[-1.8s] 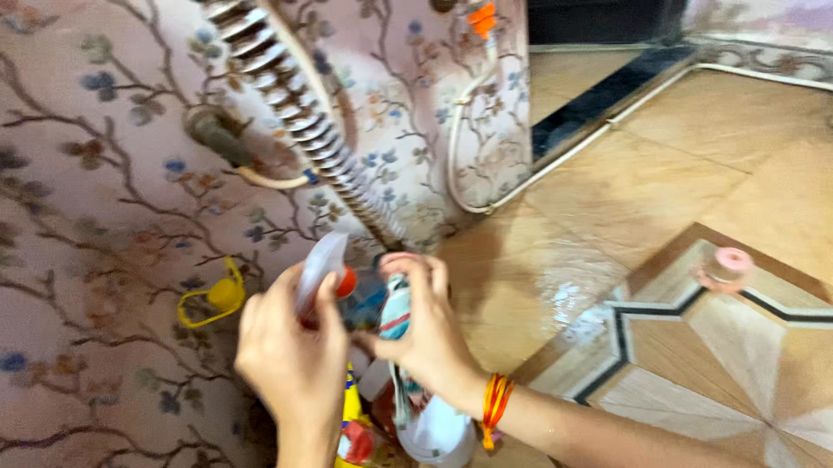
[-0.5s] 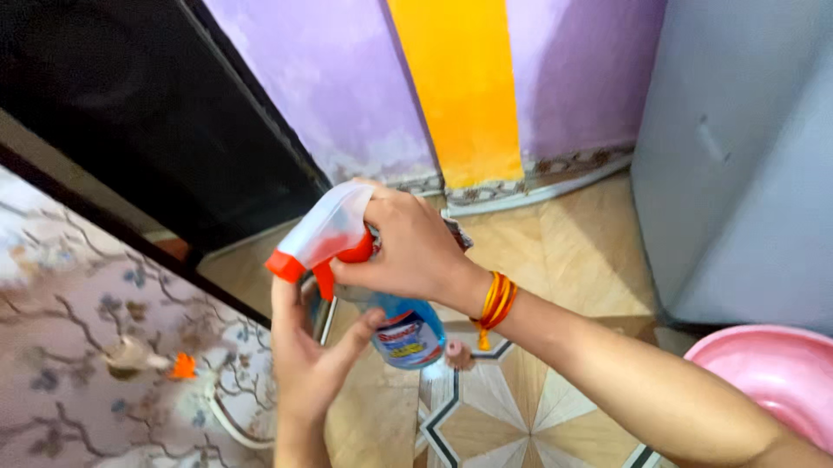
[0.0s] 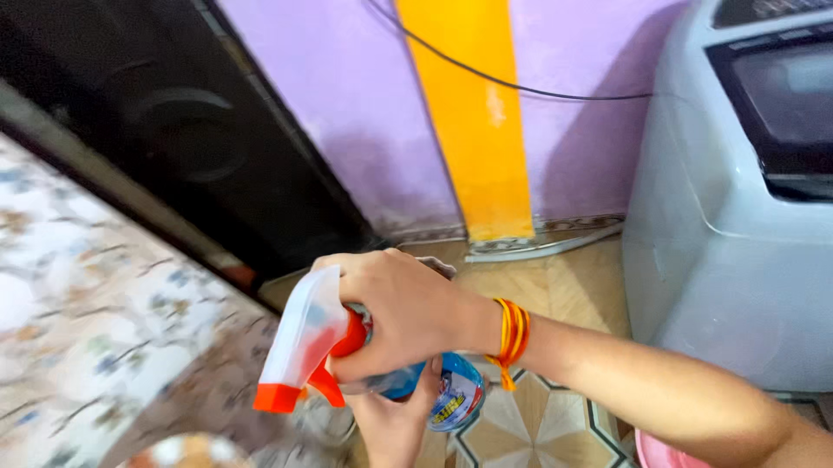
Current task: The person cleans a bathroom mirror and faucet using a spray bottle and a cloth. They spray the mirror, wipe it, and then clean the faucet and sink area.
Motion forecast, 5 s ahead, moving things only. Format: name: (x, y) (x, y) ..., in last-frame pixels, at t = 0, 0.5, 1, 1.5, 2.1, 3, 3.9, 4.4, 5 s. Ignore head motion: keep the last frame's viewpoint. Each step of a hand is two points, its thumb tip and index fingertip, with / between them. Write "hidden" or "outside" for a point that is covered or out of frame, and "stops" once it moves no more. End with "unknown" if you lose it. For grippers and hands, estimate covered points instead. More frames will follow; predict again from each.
spray bottle of blue cleaner: (391, 374) outside outside outside outside outside outside outside outside
teal and pink striped cloth: (436, 269) outside outside outside outside outside outside outside outside
left hand: (438, 361)/(367, 327) outside outside outside outside outside outside outside outside
right hand: (334, 365)/(317, 325) outside outside outside outside outside outside outside outside/(117, 447)

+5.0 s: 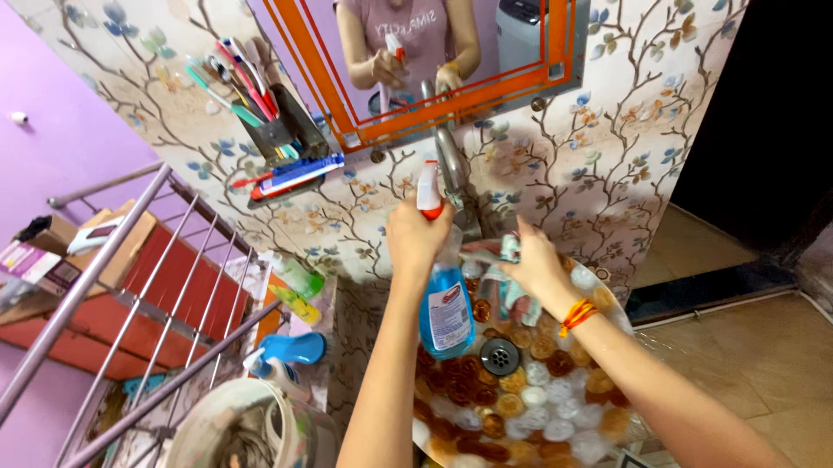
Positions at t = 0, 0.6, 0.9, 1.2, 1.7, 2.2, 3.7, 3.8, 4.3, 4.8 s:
spray bottle of blue cleaner: (442, 270) (406, 239) (408, 246) (408, 252) (429, 277) (441, 274) (414, 332) (401, 342) (422, 272) (386, 242)
teal and pink striped cloth: (510, 283) (489, 206) (430, 166) (435, 148) (422, 153) (410, 166) (425, 152) (428, 164) (433, 174) (435, 180)
left hand: (450, 203)/(431, 203) (399, 175)/(388, 172) (401, 180)/(390, 176) (402, 191)/(390, 185) (427, 218)/(422, 212) (444, 222)/(442, 219) (400, 312)/(393, 292) (382, 320)/(370, 295) (403, 233)/(398, 224) (365, 199)/(364, 194)
right hand: (499, 260)/(518, 216) (492, 185)/(499, 159) (407, 151)/(419, 103) (420, 190)/(404, 159) (433, 159)/(419, 133) (408, 143)/(399, 146) (437, 140)/(433, 119) (434, 161)/(438, 136) (437, 177)/(446, 148) (446, 182)/(451, 154)

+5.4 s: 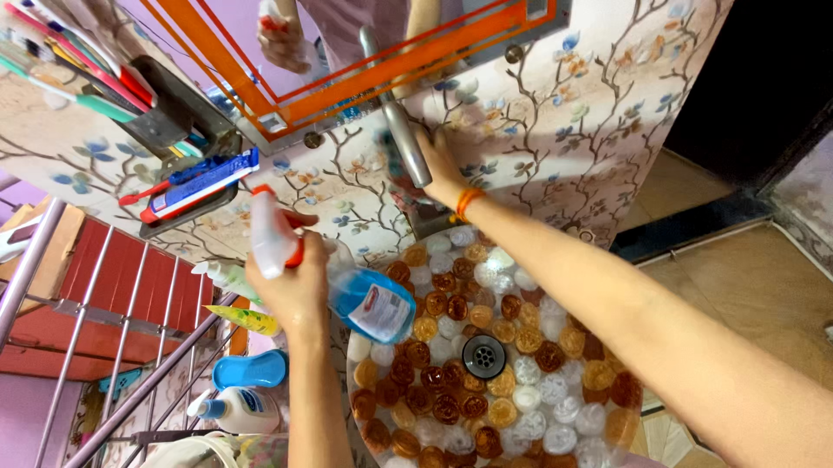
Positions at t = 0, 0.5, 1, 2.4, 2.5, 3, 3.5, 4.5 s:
spray bottle of blue cleaner: (341, 281) (338, 302) (325, 326) (283, 183) (276, 168) (287, 118) (228, 124) outside
teal and pink striped cloth: (397, 162) (411, 173) (425, 156) (419, 90) (418, 88) outside outside outside
left hand: (309, 229)/(301, 212) (302, 254)/(269, 214) (276, 273)/(252, 238) (212, 48)/(194, 35) (191, 1)/outside outside outside outside
right hand: (409, 154)/(409, 125) (416, 149)/(418, 120) (432, 164)/(437, 121) (425, 143)/(419, 69) (426, 140)/(411, 66) (408, 45)/outside (280, 1)/outside outside

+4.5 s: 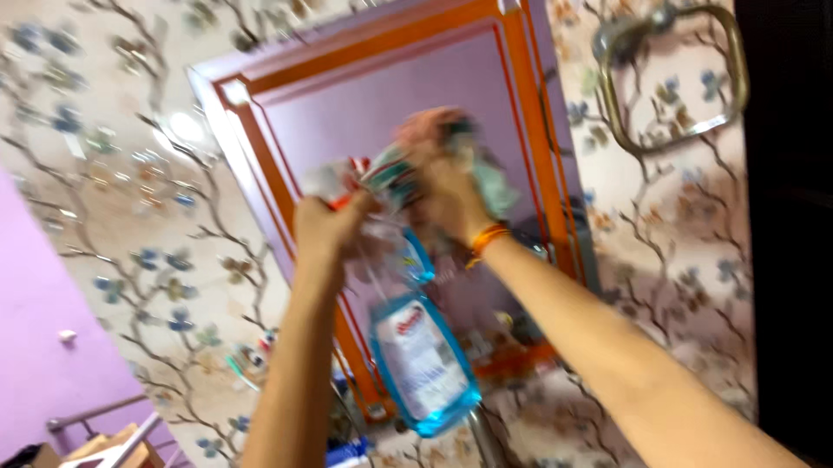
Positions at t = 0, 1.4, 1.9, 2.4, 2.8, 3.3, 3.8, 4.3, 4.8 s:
spray bottle of blue cleaner: (397, 309) (337, 331) (327, 344) (341, 370) (370, 447) outside outside outside outside
teal and pink striped cloth: (442, 162) (398, 286) (355, 208) (408, 156) (404, 277) (558, 295) outside (520, 409) (500, 408)
left hand: (369, 190)/(369, 195) (324, 225)/(316, 203) (320, 233)/(312, 218) (329, 252)/(316, 229) (356, 321)/(343, 293) (458, 443)/(451, 429) outside outside outside
right hand: (415, 206)/(409, 161) (401, 318)/(358, 322) (331, 247)/(311, 208) (394, 194)/(363, 151) (400, 328)/(359, 305) (551, 315)/(523, 308) outside/(575, 440) (509, 432)/(503, 391) (506, 439)/(496, 394)

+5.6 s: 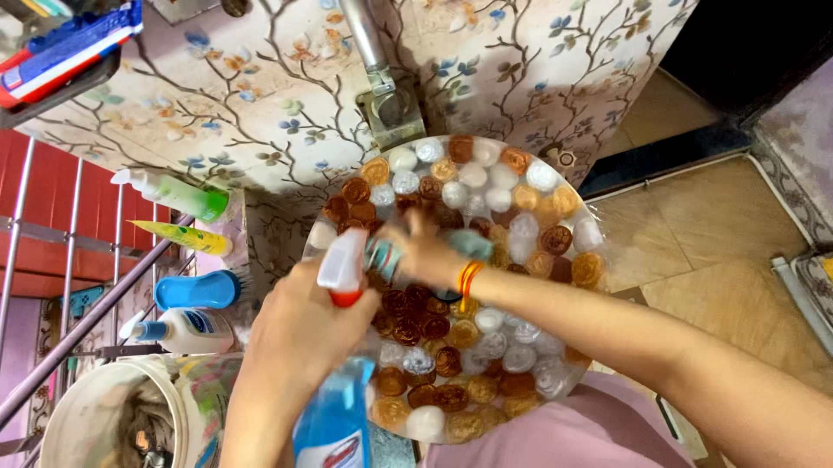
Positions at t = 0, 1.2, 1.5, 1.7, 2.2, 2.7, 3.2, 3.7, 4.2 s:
spray bottle of blue cleaner: (338, 383) (362, 436) (373, 438) (370, 428) (378, 434) (406, 436) outside outside outside
teal and pink striped cloth: (423, 250) (401, 332) (374, 223) (377, 324) (475, 211) (492, 358) (424, 406) outside outside
left hand: (370, 291)/(350, 275) (364, 367)/(336, 351) (373, 380)/(349, 356) (372, 377)/(347, 361) (383, 382)/(359, 363) (405, 383)/(383, 372) (375, 423)/(355, 413) outside outside
right hand: (391, 273)/(382, 236) (401, 345)/(355, 352) (370, 246)/(340, 227) (375, 332)/(338, 329) (473, 233)/(438, 212) (506, 380)/(462, 343) (416, 407)/(385, 376) outside/(408, 463) outside

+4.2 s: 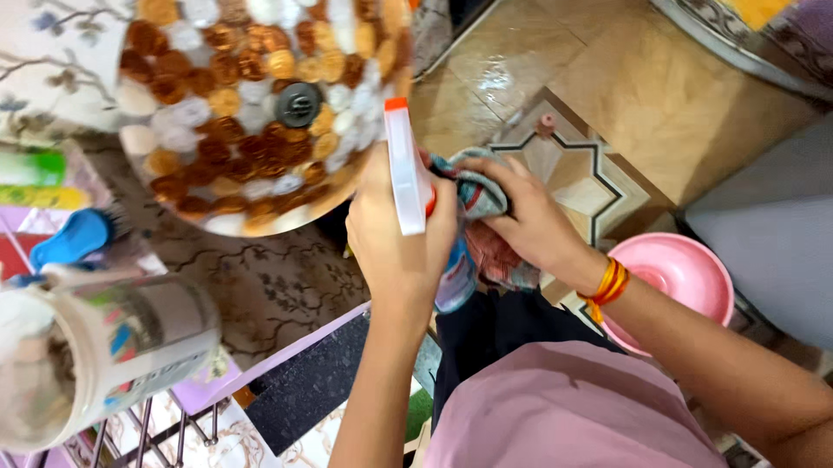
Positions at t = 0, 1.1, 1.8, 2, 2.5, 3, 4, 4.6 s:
spray bottle of blue cleaner: (440, 234) (485, 44) (465, 103) (457, 116) (431, 126) (379, 118) (345, 121) (358, 151)
teal and pink striped cloth: (484, 221) (502, 91) (487, 123) (482, 127) (462, 131) (452, 124) (431, 128) (416, 124)
left hand: (434, 172)/(417, 156) (495, 20)/(483, 8) (474, 93)/(463, 77) (468, 105)/(455, 90) (431, 106)/(416, 97) (367, 92)/(356, 89) (329, 105)/(297, 92) (355, 137)/(341, 138)
right hand: (483, 218)/(466, 167) (492, 99)/(500, 48) (479, 124)/(474, 110) (472, 126)/(461, 112) (458, 133)/(441, 115) (450, 124)/(434, 109) (430, 134)/(415, 122) (414, 125)/(402, 124)

